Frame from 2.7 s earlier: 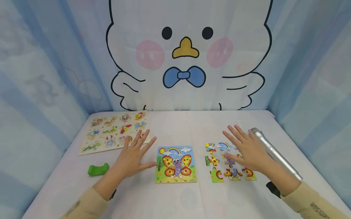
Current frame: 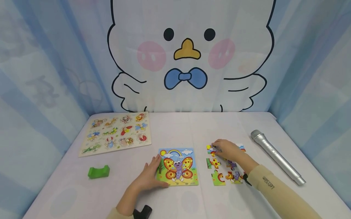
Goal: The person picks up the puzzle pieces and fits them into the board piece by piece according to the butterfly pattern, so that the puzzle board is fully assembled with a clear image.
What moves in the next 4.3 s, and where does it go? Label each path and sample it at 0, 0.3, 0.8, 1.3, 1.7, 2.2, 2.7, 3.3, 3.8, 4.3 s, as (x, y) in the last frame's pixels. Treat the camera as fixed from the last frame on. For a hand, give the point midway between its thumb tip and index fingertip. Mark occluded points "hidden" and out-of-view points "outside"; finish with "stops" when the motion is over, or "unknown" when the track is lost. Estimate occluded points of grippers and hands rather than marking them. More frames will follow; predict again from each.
sun corner puzzle piece: (212, 149) (211, 149) (207, 148) (194, 150) (183, 153) (173, 154) (166, 154) stops
right hand: (213, 149) (213, 149) (209, 148) (196, 150) (186, 154) (175, 155) (168, 155) (167, 154) (177, 151) (195, 144)

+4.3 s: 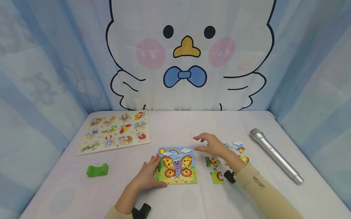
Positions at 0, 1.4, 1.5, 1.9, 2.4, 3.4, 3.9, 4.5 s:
rainbow puzzle piece: (227, 145) (224, 147) (224, 147) (224, 147) (219, 146) (187, 152) (178, 153) (175, 153)
right hand: (195, 143) (227, 147) (227, 147) (227, 147) (222, 147) (191, 153) (181, 154) (177, 155)

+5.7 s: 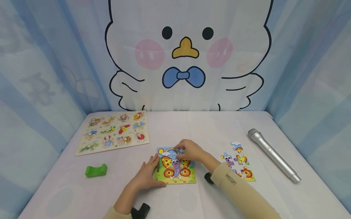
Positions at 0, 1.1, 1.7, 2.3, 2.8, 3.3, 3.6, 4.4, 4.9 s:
cloud corner puzzle piece: (237, 147) (237, 147) (237, 146) (237, 146) (237, 146) (236, 146) (235, 146) (215, 145) (198, 149)
right hand: (176, 153) (204, 143) (226, 138) (236, 143) (239, 146) (237, 146) (236, 147) (216, 144) (200, 148)

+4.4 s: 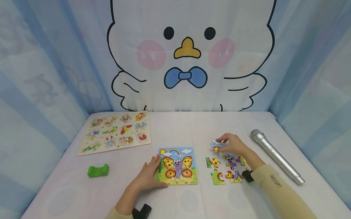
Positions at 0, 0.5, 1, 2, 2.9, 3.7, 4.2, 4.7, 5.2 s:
cloud corner puzzle piece: (217, 145) (200, 149) (189, 153) stops
right hand: (218, 145) (201, 149) (190, 153) (187, 155) (187, 155) (187, 155) (188, 153) (193, 152) (203, 156)

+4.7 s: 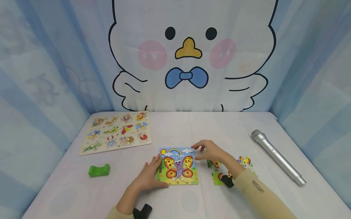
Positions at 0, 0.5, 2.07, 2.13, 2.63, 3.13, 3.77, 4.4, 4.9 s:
tree and wing puzzle piece: (213, 164) (213, 164) (214, 163) (214, 163) (207, 161) (191, 161) (171, 163) (167, 163) (167, 163)
right hand: (194, 152) (204, 156) (215, 162) (215, 162) (208, 161) (193, 161) (175, 164) (170, 165) (170, 165)

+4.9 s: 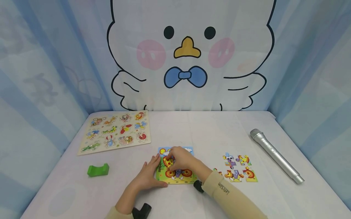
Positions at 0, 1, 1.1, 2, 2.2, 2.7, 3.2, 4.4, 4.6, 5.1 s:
butterfly face puzzle piece: (230, 160) (230, 160) (230, 160) (230, 160) (230, 160) (230, 160) (231, 160) (220, 158) (213, 160) (193, 161)
right hand: (169, 164) (169, 163) (170, 162) (203, 156) (211, 157) (226, 157) (230, 158) (222, 156) (214, 158) (195, 160)

